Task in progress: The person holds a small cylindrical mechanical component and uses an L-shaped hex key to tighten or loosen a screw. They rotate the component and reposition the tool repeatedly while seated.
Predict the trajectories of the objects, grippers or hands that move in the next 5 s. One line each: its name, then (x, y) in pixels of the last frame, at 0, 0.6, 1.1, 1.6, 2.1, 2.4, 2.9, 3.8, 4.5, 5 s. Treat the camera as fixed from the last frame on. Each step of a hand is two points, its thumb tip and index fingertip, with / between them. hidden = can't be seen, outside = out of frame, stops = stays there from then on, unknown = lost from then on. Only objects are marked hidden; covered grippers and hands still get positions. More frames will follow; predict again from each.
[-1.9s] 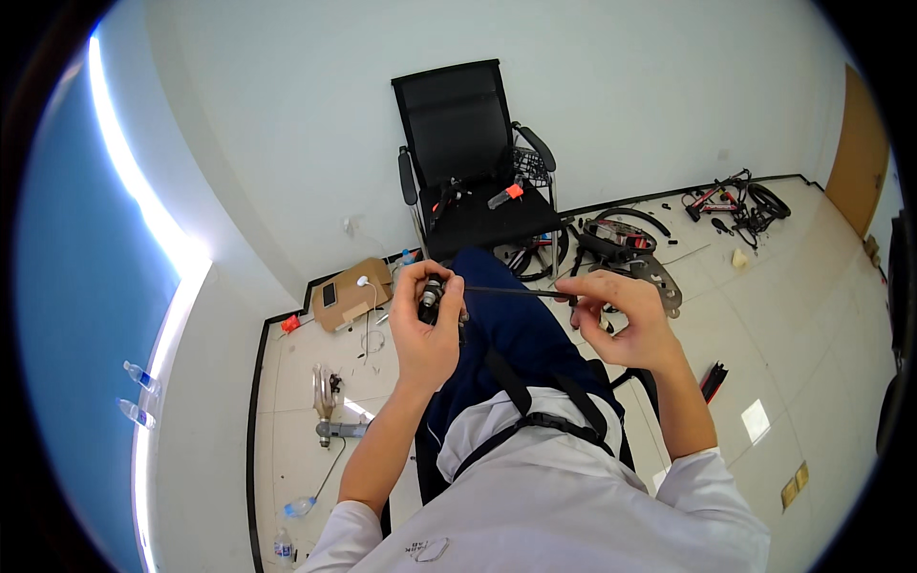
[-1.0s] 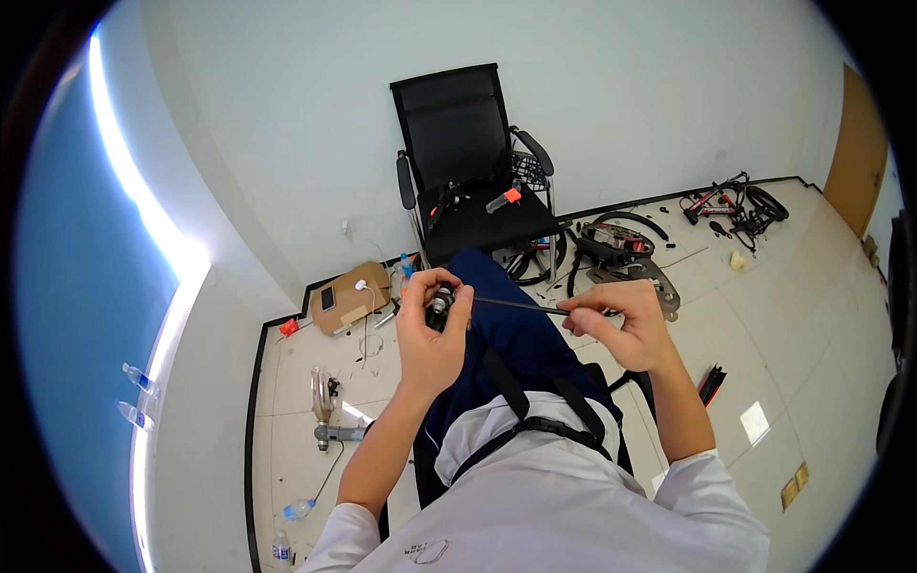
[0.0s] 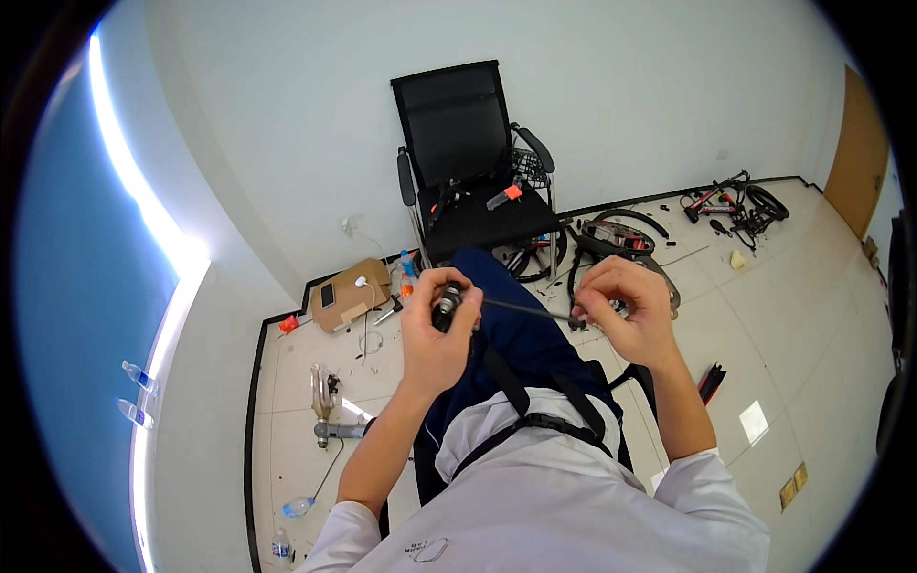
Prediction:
black and silver cylindrical component: (446, 307) (442, 307) (432, 300) (445, 305) (429, 299) (429, 299) (436, 298) (437, 299) (445, 301) (426, 312)
black L-shaped hex key: (533, 311) (529, 299) (522, 294) (530, 299) (522, 292) (522, 294) (525, 294) (522, 294) (528, 314) (517, 292)
left hand: (475, 292)/(464, 285) (471, 290)/(459, 282) (459, 285)/(452, 279) (474, 291)/(461, 283) (458, 281)/(449, 276) (457, 282)/(448, 277) (465, 284)/(456, 279) (465, 284)/(462, 281) (470, 288)/(465, 283) (446, 287)/(436, 280)
right hand: (576, 302)/(578, 296) (577, 311)/(568, 290) (579, 325)/(561, 297) (582, 301)/(572, 302) (640, 248)/(571, 267) (616, 266)/(573, 260) (569, 300)/(572, 293) (560, 320)/(560, 293) (554, 336)/(550, 310) (567, 309)/(556, 327)

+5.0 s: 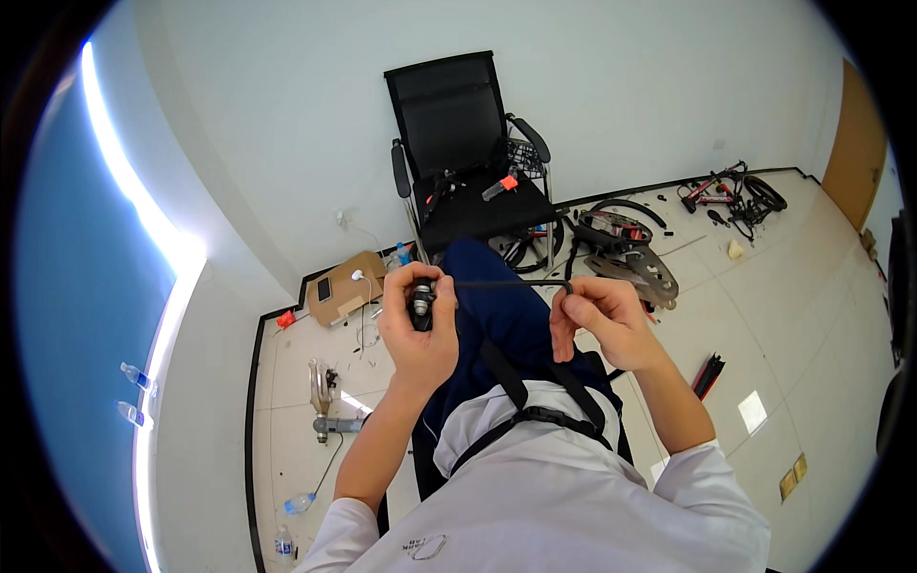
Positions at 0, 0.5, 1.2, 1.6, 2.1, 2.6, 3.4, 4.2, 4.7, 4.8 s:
black L-shaped hex key: (514, 284) (520, 289) (516, 284) (517, 292) (522, 287) (523, 287) (523, 294) (531, 300) (525, 288) (522, 288)
left hand: (442, 279)/(431, 272) (457, 276)/(451, 271) (450, 276)/(440, 271) (453, 282)/(440, 274) stops
right hand: (566, 300)/(554, 319) (559, 313)/(551, 305) (568, 290)/(565, 292) (566, 292)/(553, 293) (573, 302)/(561, 292) (569, 307)/(559, 278) (583, 288)/(568, 272) (577, 310)/(561, 285) stops

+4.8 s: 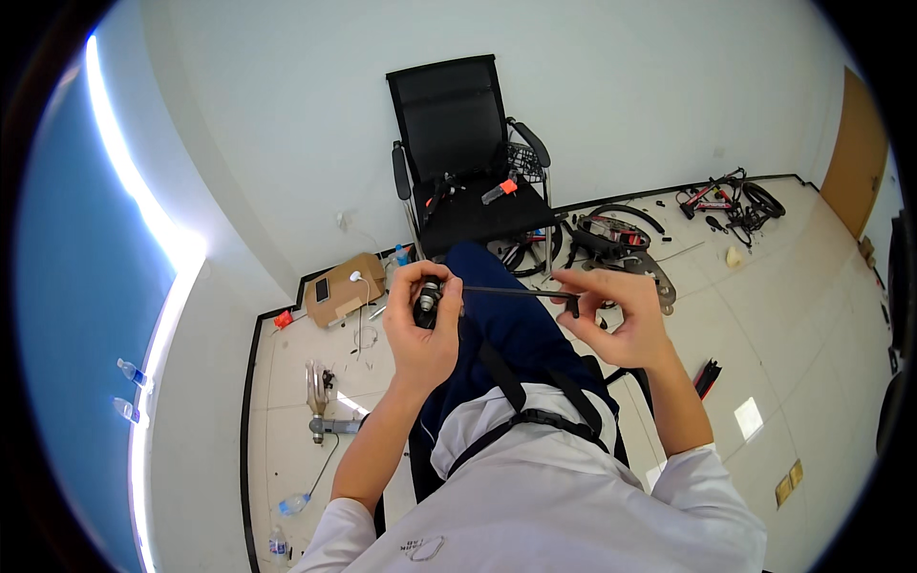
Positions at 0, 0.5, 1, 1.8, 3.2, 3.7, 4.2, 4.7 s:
black L-shaped hex key: (521, 292) (521, 294) (522, 303) (517, 292) (521, 299) (519, 287) (524, 315) (523, 295)

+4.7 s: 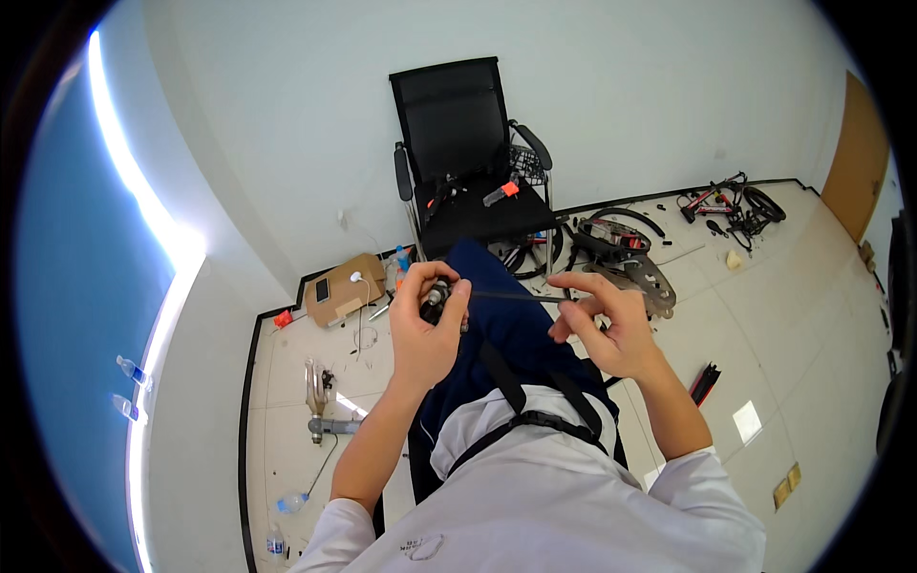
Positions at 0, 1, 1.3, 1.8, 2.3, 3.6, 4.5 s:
right hand: (566, 310)/(551, 284) (557, 329)/(562, 295) (550, 336)/(570, 309) (557, 336)/(555, 308) (566, 324)/(556, 329) (569, 322)/(557, 310) (571, 308)/(570, 295)

